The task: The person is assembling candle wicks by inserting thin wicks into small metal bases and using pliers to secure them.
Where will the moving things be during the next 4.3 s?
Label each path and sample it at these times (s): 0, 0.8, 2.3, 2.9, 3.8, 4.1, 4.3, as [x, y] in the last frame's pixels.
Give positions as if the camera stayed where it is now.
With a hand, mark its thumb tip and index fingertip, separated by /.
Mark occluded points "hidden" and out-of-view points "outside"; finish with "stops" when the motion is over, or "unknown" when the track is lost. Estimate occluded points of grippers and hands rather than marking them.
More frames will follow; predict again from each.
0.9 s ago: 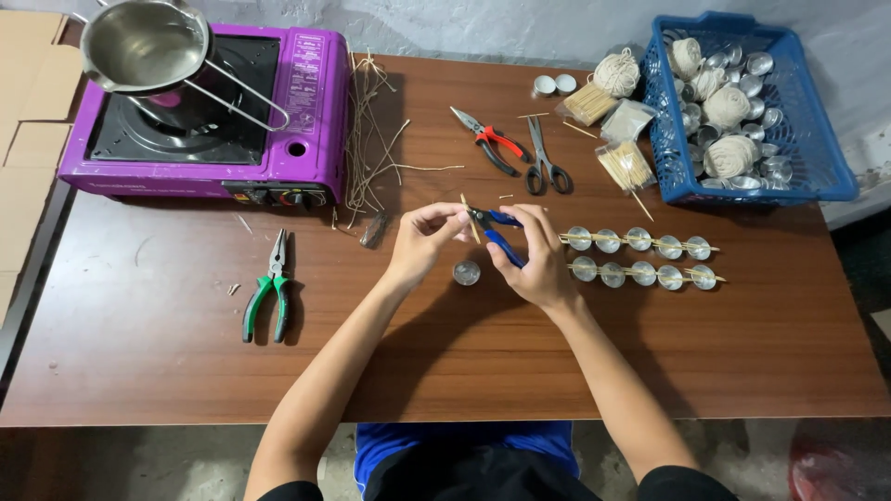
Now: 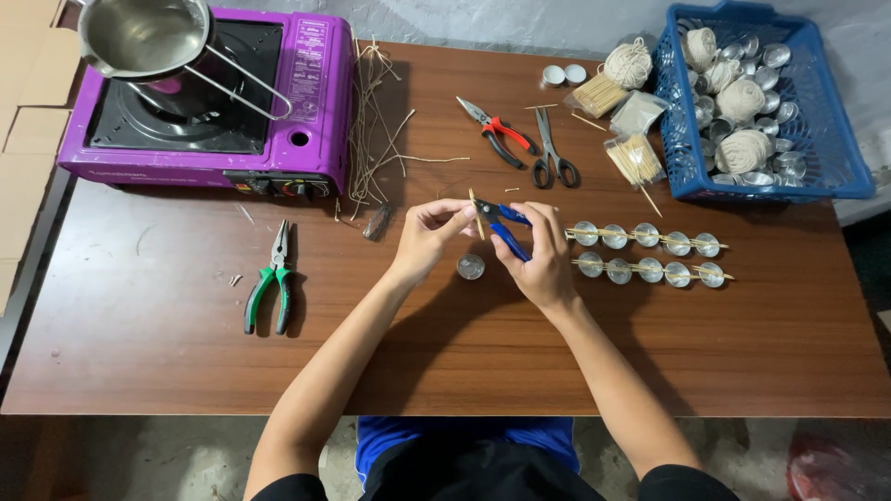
blue-handled cutters: [503, 225] [506, 226] [603, 160] stops
short wooden stick wick holder: [476, 214] [479, 216] [457, 194] [483, 207] [494, 214] stops
left hand: [478, 210]/[480, 201] [479, 212]/[481, 205] [444, 188]/[442, 181] [466, 200]/[465, 195] [477, 210]/[478, 205] stops
right hand: [492, 233]/[512, 206] [498, 231]/[514, 216] [517, 191]/[522, 190] [503, 212]/[502, 205] [494, 216]/[497, 214] [492, 218]/[496, 206] [500, 218]/[498, 214]

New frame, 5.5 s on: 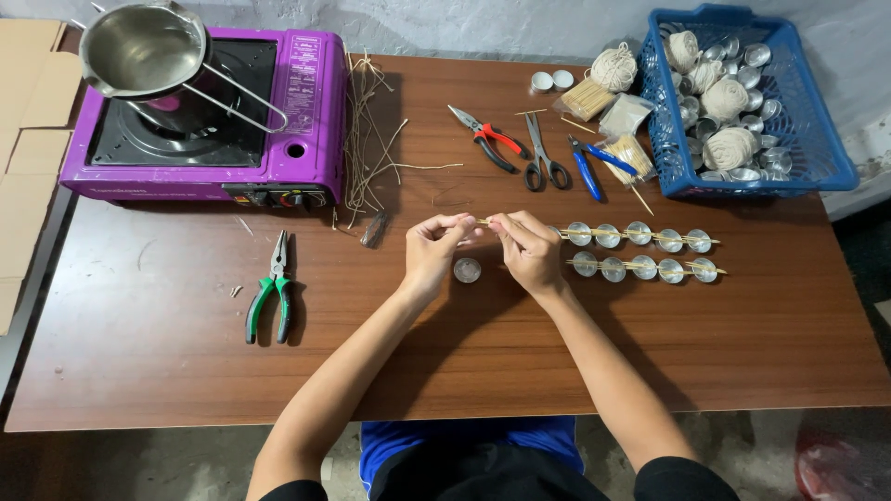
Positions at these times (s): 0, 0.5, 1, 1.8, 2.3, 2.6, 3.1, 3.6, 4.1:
short wooden stick wick holder: [483, 221] [482, 220] [483, 221] [472, 228] [476, 246] [478, 247] [484, 233] [478, 232] [477, 230]
left hand: [475, 219]/[471, 215] [473, 219]/[469, 216] [477, 222]/[473, 219] [463, 217]/[459, 205] [472, 238]/[467, 207] [472, 227]/[471, 217] [477, 243]/[479, 233] [470, 238]/[474, 229] [471, 236]/[471, 230]
right hand: [492, 220]/[487, 217] [490, 219]/[486, 217] [492, 220]/[489, 217] [481, 239]/[481, 227] [478, 233]/[475, 221] [483, 229]/[483, 224] [495, 229]/[496, 225] [484, 236]/[478, 231] [487, 231]/[482, 228]

